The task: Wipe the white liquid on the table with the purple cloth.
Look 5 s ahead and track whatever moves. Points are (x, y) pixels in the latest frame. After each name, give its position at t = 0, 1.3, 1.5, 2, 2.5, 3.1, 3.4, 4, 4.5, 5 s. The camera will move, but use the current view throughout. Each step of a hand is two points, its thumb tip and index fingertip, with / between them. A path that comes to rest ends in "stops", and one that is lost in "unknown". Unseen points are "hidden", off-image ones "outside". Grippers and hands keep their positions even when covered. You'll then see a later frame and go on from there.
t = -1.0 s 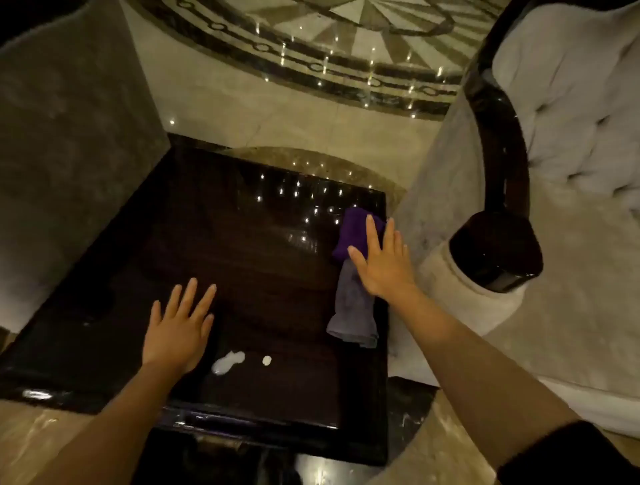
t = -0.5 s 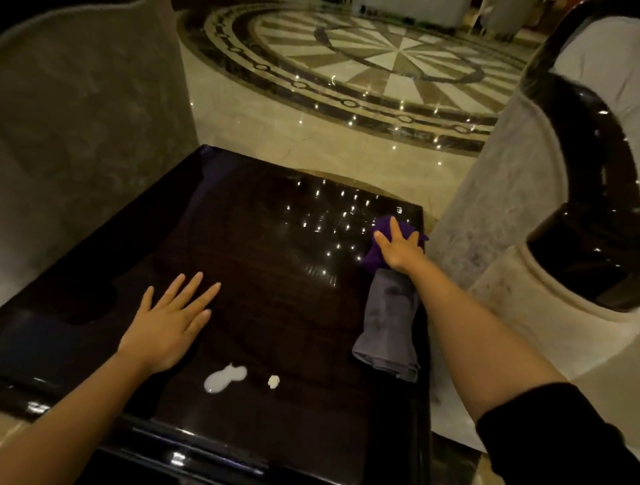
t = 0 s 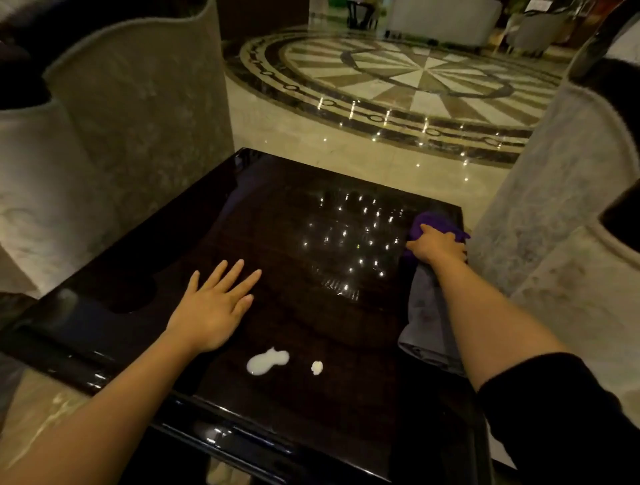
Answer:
purple cloth: (435, 230) (361, 322) (346, 326) (289, 331) (244, 360) (190, 479) outside (212, 438) (271, 354) (368, 233)
left hand: (249, 292)/(252, 262) (222, 306)/(234, 278) (224, 304)/(236, 278) (220, 301)/(231, 277) (220, 303)/(231, 276) (219, 301)/(231, 276) (219, 301)/(230, 276) (217, 302)/(231, 277) (227, 302)/(235, 275) (271, 289)/(278, 263)
right hand: (408, 243)/(425, 227) (347, 350)/(355, 307) (331, 352)/(336, 311) (277, 363)/(276, 321) (257, 387)/(233, 364) outside/(185, 480) outside (219, 464)/(206, 410) (285, 361)/(277, 318) (381, 230)/(382, 214)

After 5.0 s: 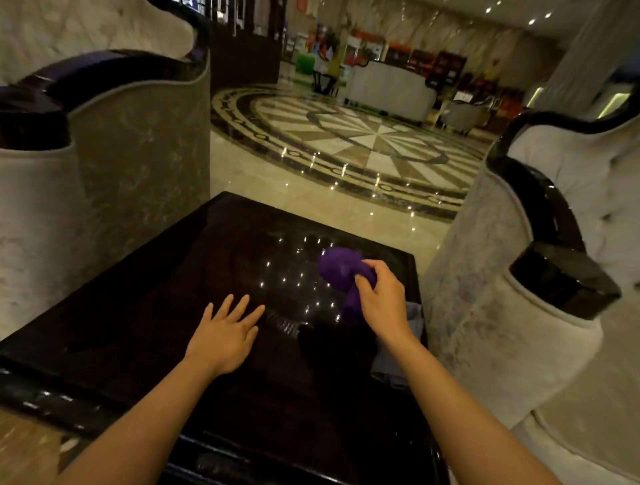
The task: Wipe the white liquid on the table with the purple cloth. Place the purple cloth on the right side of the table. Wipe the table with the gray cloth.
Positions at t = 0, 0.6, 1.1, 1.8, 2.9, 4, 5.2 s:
purple cloth: (346, 275) (389, 268) (391, 279) stops
gray cloth: (392, 355) (392, 355) (392, 355) (395, 338) (304, 378) (222, 467) (275, 390)
left hand: (256, 324)/(262, 300) (258, 321)/(264, 296) (257, 322)/(263, 297) (248, 324)/(257, 303) (221, 333)/(236, 311) (221, 331)/(236, 311) (227, 339)/(235, 310)
right hand: (357, 273)/(358, 260) (373, 279)/(386, 268) (378, 290)/(394, 266) (387, 335)/(397, 311) (293, 368)/(291, 337) outside/(183, 473) (288, 387)/(275, 348)

